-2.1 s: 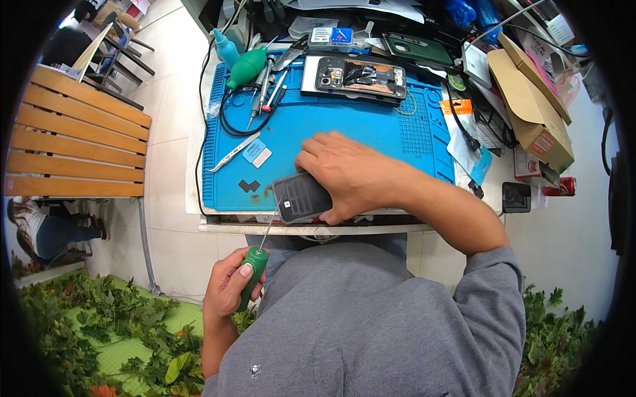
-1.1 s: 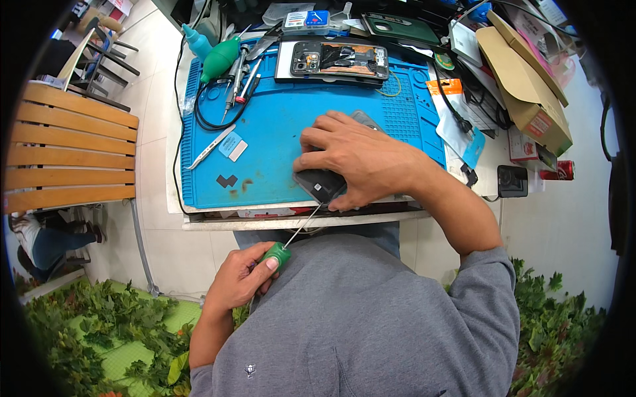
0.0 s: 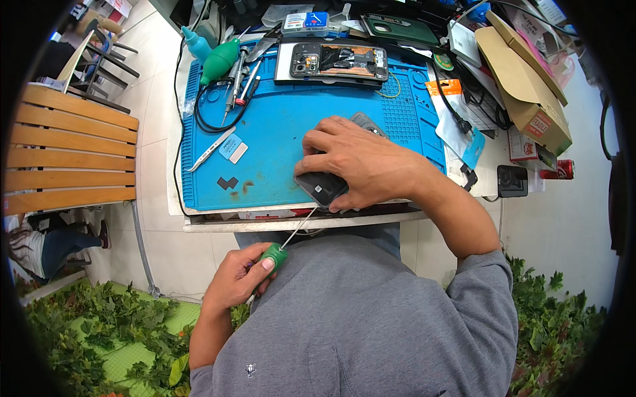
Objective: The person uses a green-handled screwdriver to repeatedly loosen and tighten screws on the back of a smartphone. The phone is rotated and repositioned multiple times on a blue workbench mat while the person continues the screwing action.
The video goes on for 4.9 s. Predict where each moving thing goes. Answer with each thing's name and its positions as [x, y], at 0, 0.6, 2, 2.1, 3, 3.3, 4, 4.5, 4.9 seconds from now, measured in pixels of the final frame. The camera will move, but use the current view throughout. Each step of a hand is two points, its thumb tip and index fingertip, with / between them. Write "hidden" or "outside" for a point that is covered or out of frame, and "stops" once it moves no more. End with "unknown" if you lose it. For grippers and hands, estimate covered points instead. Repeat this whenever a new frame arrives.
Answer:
green-handled screwdriver: [276, 254] [275, 249] [268, 253] [267, 254] [266, 249] [263, 247] stops
left hand: [271, 259]/[281, 253] [269, 254]/[280, 250] [261, 257]/[272, 257] [261, 258]/[272, 258] [261, 251]/[271, 253] [257, 251]/[268, 251] [259, 251]/[270, 251] stops
right hand: [337, 205]/[300, 173] [337, 205]/[301, 172] [322, 216]/[326, 206] stops

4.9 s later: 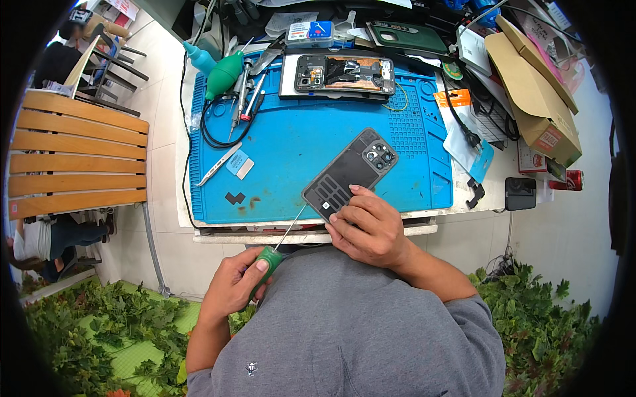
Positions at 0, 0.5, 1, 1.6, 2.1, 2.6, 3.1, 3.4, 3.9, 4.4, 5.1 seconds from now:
green-handled screwdriver: [270, 256] [271, 254] [272, 256] [272, 254] [269, 253] [271, 251] [272, 248] [273, 247] [265, 245] [278, 297] [255, 231]
left hand: [265, 260]/[277, 256] [265, 256]/[276, 258] [265, 258]/[278, 256] [265, 256]/[276, 258] [263, 256]/[275, 254] [264, 253]/[277, 251] [266, 251]/[279, 248] [266, 249]/[278, 247] [260, 247]/[273, 243] [271, 307]/[282, 289] [250, 237]/[261, 227]
right hand: [331, 226]/[334, 222] [331, 227]/[334, 222] [333, 227]/[336, 222] [334, 228]/[336, 223] [334, 227]/[336, 222] [335, 228]/[337, 223] [336, 226]/[339, 223] [338, 225]/[344, 222] [341, 224]/[346, 218] [353, 296]/[369, 291] [334, 217]/[385, 128]

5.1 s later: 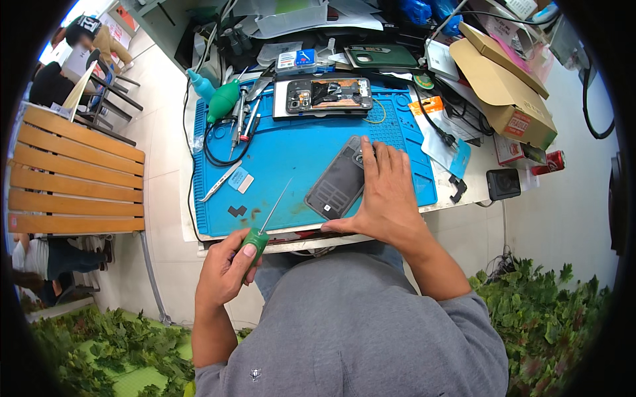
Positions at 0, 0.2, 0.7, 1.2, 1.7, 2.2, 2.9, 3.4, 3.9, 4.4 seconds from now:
green-handled screwdriver: [256, 240] [259, 252] [280, 279] [280, 275] [280, 272] stops
dark gray smartphone back: [345, 178] [334, 187] [320, 190] stops
left hand: [252, 245]/[262, 238] [252, 257]/[263, 248] [277, 287]/[278, 275] [278, 282]/[277, 272] [278, 278]/[278, 269] [275, 278]/[274, 270] stops
right hand: [329, 225]/[367, 138] [339, 235]/[341, 142] [334, 250]/[319, 211] [334, 236]/[333, 219] stops

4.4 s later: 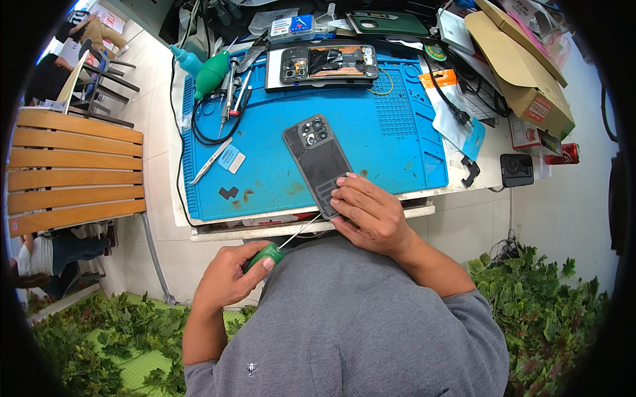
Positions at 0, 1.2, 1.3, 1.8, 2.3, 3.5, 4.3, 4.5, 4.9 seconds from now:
green-handled screwdriver: [272, 254] [276, 251] [277, 251] [278, 248] [276, 248] [280, 247] [286, 287] [292, 289] [237, 252]
left hand: [272, 261]/[270, 250] [277, 260]/[274, 248] [278, 260]/[275, 248] [278, 258]/[275, 245] [276, 256]/[274, 244] [279, 253]/[281, 243] [284, 308]/[292, 277] [287, 308]/[298, 277] [230, 268]/[237, 246]
right hand: [335, 218]/[335, 200] [335, 215]/[335, 201] [335, 214]/[335, 201] [335, 214]/[334, 200] [335, 215]/[335, 200] [347, 222]/[344, 211] [361, 288]/[367, 279] [369, 298]/[378, 288] [426, 226]/[425, 226]

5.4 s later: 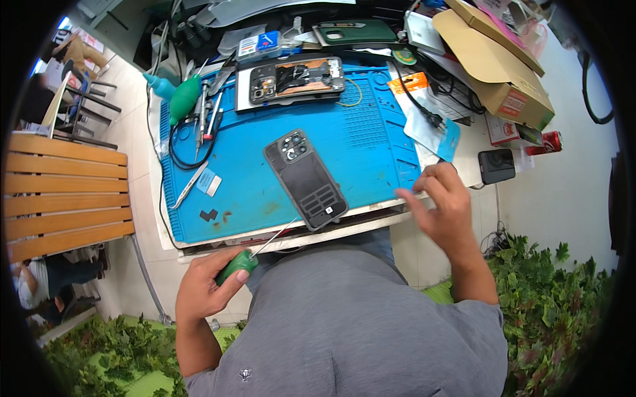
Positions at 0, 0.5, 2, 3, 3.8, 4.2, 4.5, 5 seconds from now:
green-handled screwdriver: [246, 261] [260, 264] [266, 271] [264, 266] [256, 261] [252, 258] [251, 258] [247, 258]
dark gray smartphone back: [305, 180] [302, 190] [286, 187] hidden [288, 186] [290, 187] stops
left hand: [246, 274]/[246, 253] [258, 271]/[262, 262] [262, 274]/[275, 268] [260, 270]/[272, 263] [252, 266]/[264, 257] [247, 263]/[261, 254] [247, 262]/[260, 254] [241, 261]/[257, 254]
right hand: [400, 199]/[413, 182] [318, 226]/[319, 177] [311, 225]/[312, 176] unknown

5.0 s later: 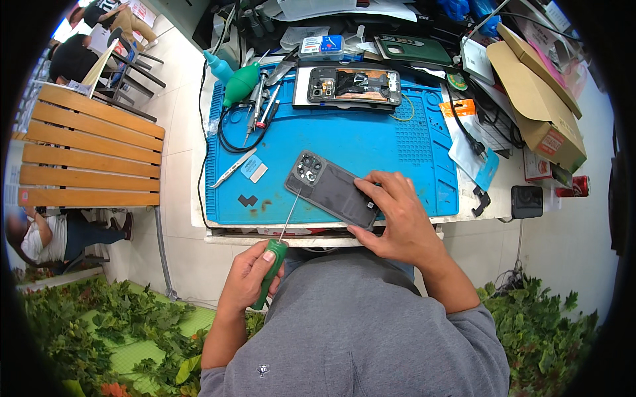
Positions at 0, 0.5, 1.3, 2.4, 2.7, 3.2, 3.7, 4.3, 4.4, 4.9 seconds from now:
green-handled screwdriver: [276, 249] [288, 271] [237, 266] [283, 265] stops
left hand: [270, 251]/[286, 247] [287, 282]/[293, 264] [228, 277]/[244, 260] [279, 269]/[291, 262] [285, 271]/[298, 266] [275, 268]/[289, 261] [282, 271]/[297, 265] stops
right hand: [355, 229]/[358, 182] [349, 247]/[356, 200] [453, 214]/[455, 214] [350, 236]/[364, 175] [343, 230]/[356, 180] stops

